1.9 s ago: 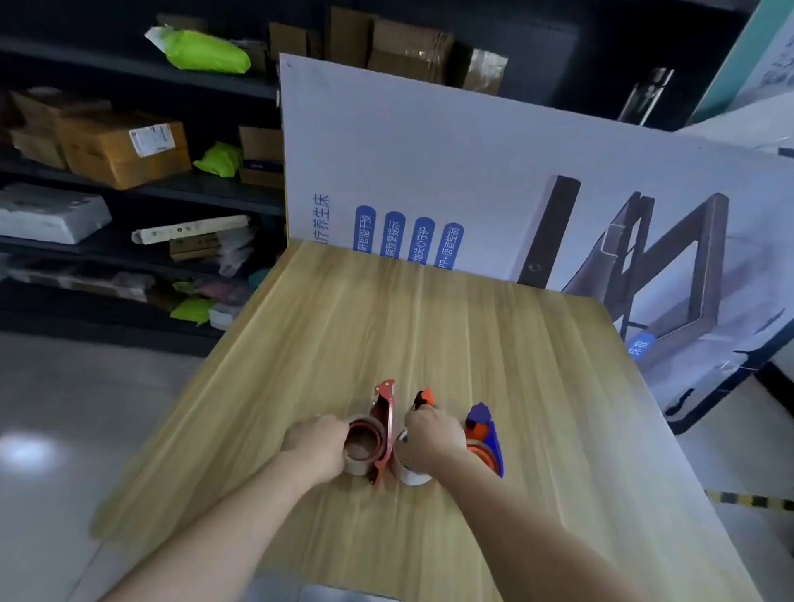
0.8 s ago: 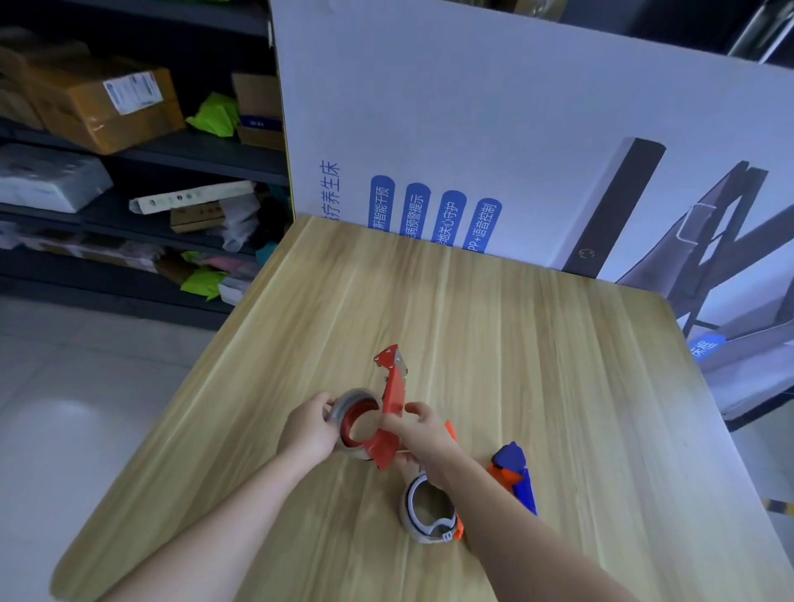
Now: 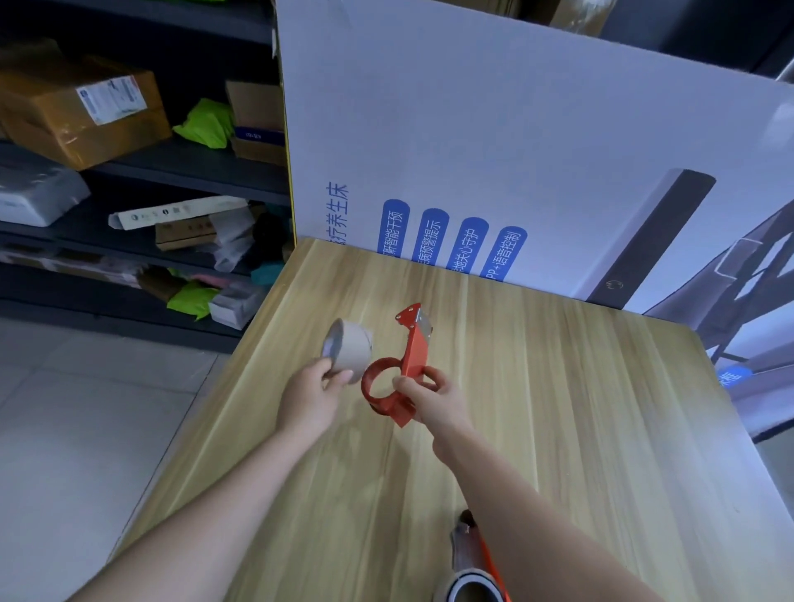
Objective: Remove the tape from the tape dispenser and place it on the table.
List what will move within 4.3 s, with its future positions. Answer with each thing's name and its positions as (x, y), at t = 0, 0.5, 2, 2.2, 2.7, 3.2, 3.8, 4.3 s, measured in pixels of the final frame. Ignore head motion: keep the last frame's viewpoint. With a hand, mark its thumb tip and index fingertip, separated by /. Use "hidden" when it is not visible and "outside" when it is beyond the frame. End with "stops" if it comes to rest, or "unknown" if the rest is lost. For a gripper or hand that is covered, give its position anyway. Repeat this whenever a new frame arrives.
red tape dispenser: (404, 367) (381, 370) outside (364, 588) stops
orange and grey tape dispenser: (478, 568) (478, 568) (463, 558) (471, 571) (475, 527) (465, 484) (492, 435) (474, 408)
white tape roll: (471, 588) (471, 588) (445, 598) (458, 593) (476, 563) (466, 514) (480, 463) (469, 436)
left hand: (347, 369)/(338, 385) (342, 357)/(341, 338) (380, 581)/(382, 550) outside/(451, 586) outside/(504, 598) (489, 544)/(491, 529) (524, 505)/(488, 488) (490, 456)/(484, 460)
right hand: (392, 381)/(409, 370) (377, 383)/(392, 376) (452, 591)/(451, 555) outside/(504, 587) (504, 560)/(523, 589) (502, 515)/(501, 521) (512, 469)/(528, 484) (505, 426)/(500, 441)

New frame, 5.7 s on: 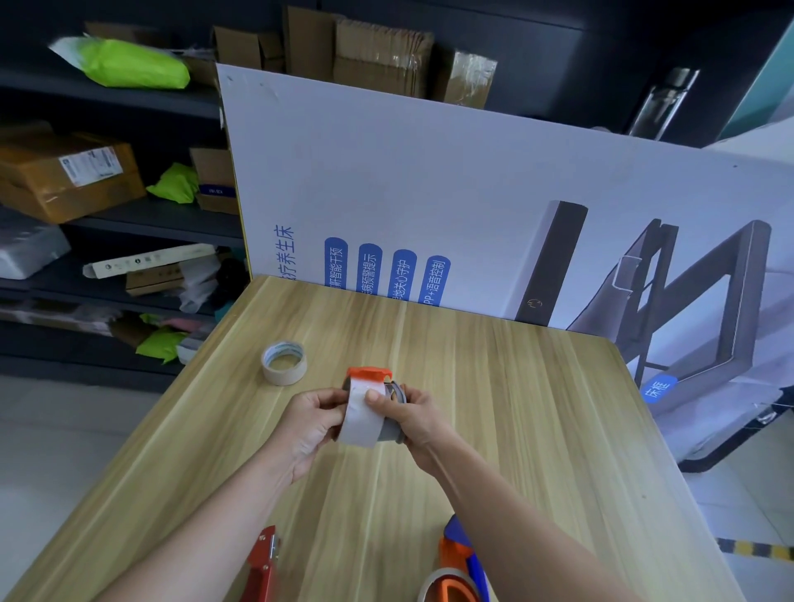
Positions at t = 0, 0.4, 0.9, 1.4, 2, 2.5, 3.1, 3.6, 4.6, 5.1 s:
orange and grey tape dispenser: (376, 397) (380, 397) (379, 393) (374, 386) (394, 384) (385, 369) (389, 360) (387, 362) (375, 475) outside
white tape roll: (363, 413) (370, 415) (367, 420) (358, 417) (321, 487) (314, 509) (314, 509) (336, 413) (370, 378) (370, 378)
left hand: (354, 407)/(364, 403) (374, 404)/(358, 413) (374, 426)/(369, 429) (357, 416)/(354, 420) (325, 493)/(318, 502) (352, 392)/(359, 404) (374, 392)/(359, 403) (313, 404)/(322, 410) (349, 473)/(335, 502) outside
right hand: (361, 395)/(367, 398) (371, 385)/(390, 405) (381, 395)/(390, 405) (377, 395)/(385, 409) (396, 393)/(414, 395) (390, 384)/(400, 386) (390, 380)/(400, 376) (389, 384)/(399, 376) (385, 482)/(386, 470) outside

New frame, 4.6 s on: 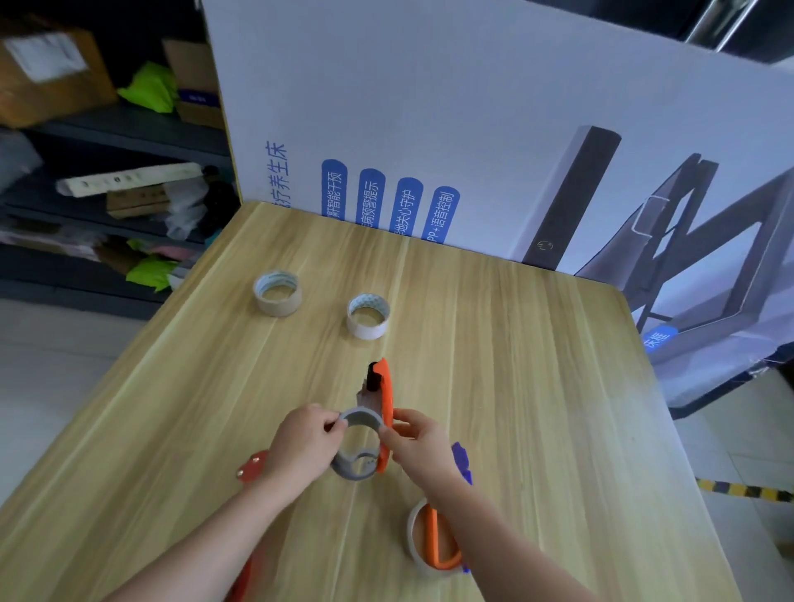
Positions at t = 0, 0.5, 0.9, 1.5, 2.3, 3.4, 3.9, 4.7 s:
orange and grey tape dispenser: (372, 422) (352, 545) (348, 562) (332, 522) stops
blue and orange tape dispenser: (447, 511) (447, 511) (446, 485) (437, 502) (477, 381) (477, 409) (497, 600) outside
beige tape roll with red core: (435, 537) (435, 537) (414, 539) (433, 540) (444, 380) (435, 338) stops
left hand: (343, 417)/(329, 445) (325, 577)/outside (375, 532)/(375, 517) (436, 516)/(439, 511) (458, 404)/(443, 408) (463, 422)/(462, 422) outside/(465, 601) outside
right hand: (380, 426)/(381, 414) (371, 587)/(370, 565) (413, 524)/(412, 504) (473, 535)/(469, 506) (488, 392)/(488, 399) (491, 428)/(493, 411) outside (400, 596)/(387, 544)

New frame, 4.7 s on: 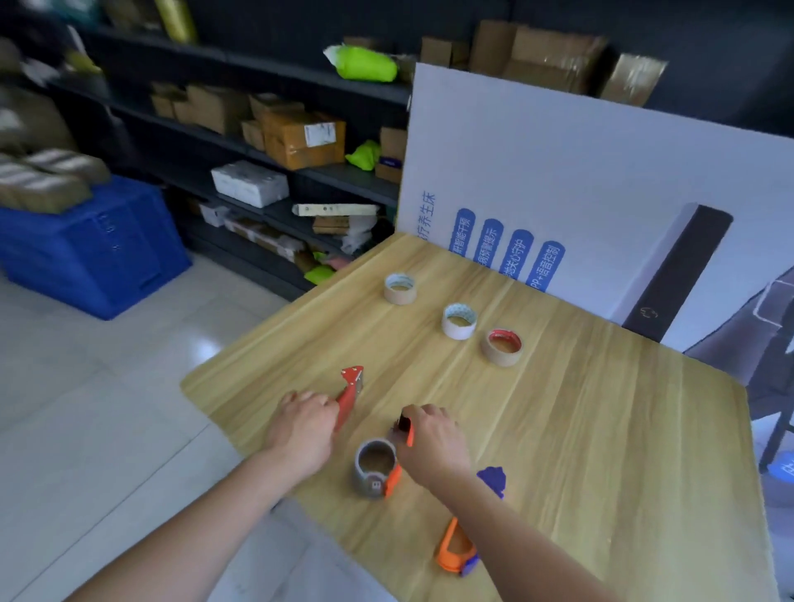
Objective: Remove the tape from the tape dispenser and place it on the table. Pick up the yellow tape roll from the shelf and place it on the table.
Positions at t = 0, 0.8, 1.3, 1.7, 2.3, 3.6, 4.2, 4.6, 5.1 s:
yellow tape roll: (172, 6) (172, 6) (172, 6) (172, 6) (172, 6) (172, 6) (171, 12) (179, 16) (177, 26)
stack of yellow tape rolls: (179, 27) (179, 27) (179, 27) (179, 27) (179, 27) (179, 27) (175, 40) (184, 46) (182, 49)
left hand: (333, 420)/(336, 409) outside outside outside outside outside outside outside outside
right hand: (402, 433)/(404, 411) (74, 288)/(89, 266) (1, 175)/outside outside outside (106, 0)/outside outside outside outside

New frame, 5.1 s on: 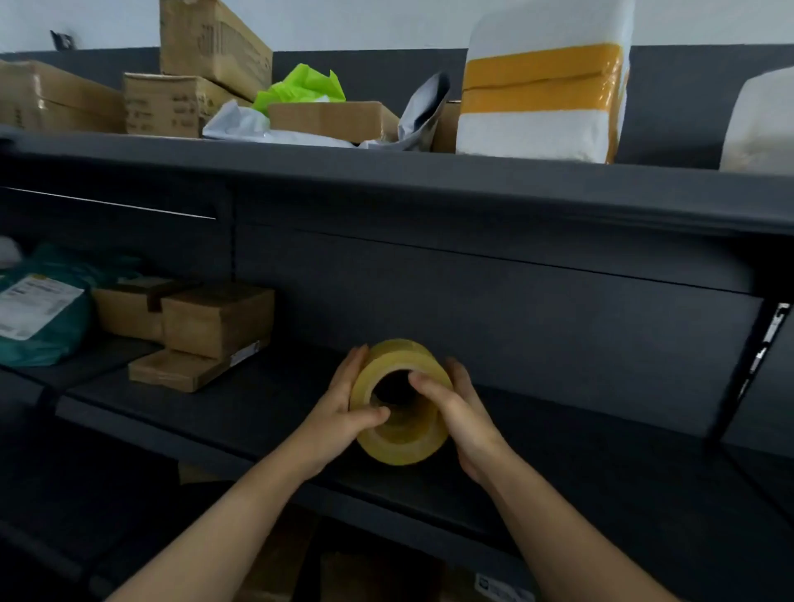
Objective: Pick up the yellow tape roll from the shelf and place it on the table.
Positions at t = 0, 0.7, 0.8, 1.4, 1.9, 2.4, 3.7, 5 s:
yellow tape roll: (399, 387) (396, 379) (398, 377) (529, 458) hidden hidden hidden hidden
stack of yellow tape rolls: (402, 437) (401, 449) (403, 453) (529, 562) hidden hidden hidden hidden
left hand: (400, 409)/(371, 342) (385, 418)/(359, 366) (389, 434)/(361, 366) outside/(475, 459) unknown
right hand: (403, 375)/(440, 351) (419, 393)/(434, 366) (416, 399)/(438, 367) outside/(605, 491) unknown

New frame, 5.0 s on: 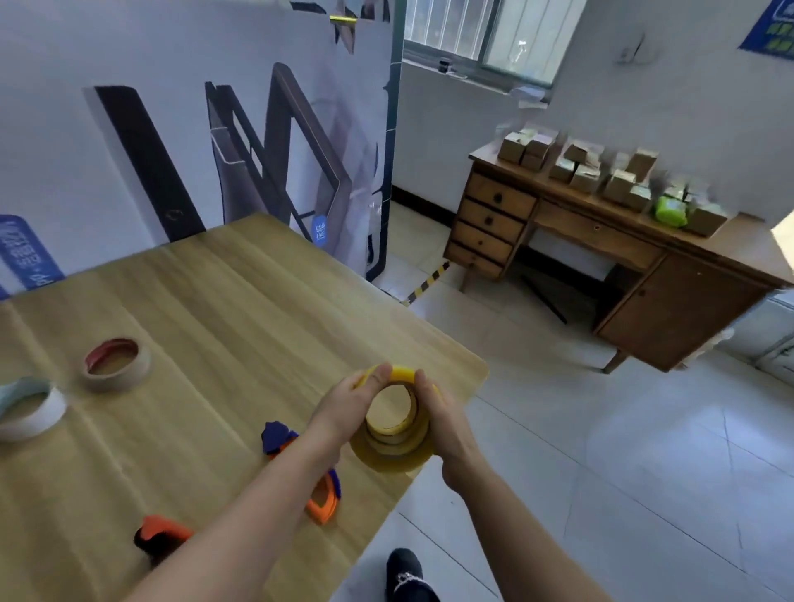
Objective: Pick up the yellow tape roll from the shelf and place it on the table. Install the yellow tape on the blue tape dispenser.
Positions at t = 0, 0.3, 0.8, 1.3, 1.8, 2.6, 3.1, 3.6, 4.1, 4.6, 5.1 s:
yellow tape roll: (391, 403) (401, 356) (393, 339) (364, 312) (278, 284) (266, 300) (232, 324) (193, 303) (164, 340) (173, 346) (178, 337)
stack of yellow tape rolls: (392, 447) (429, 342) (422, 320) (436, 319) stops
left hand: (392, 355)/(395, 373) (384, 314)/(395, 342) (383, 327)/(375, 339) (339, 307)/(344, 298) (242, 264)/(213, 208) (208, 308)/(195, 221) (163, 323)/(176, 294) (220, 278)/(129, 192) (74, 270)/(41, 204) (128, 302)/(57, 224) (67, 279)/(65, 307)
right hand: (410, 365)/(405, 379) (411, 322)/(406, 335) (397, 314)/(397, 332) (359, 287)/(358, 293) (293, 266)/(259, 269) (266, 272)/(224, 286) (250, 290)/(165, 302) (188, 275)/(111, 280) (154, 304)/(61, 326) (153, 309)/(65, 327) (141, 313)/(86, 328)

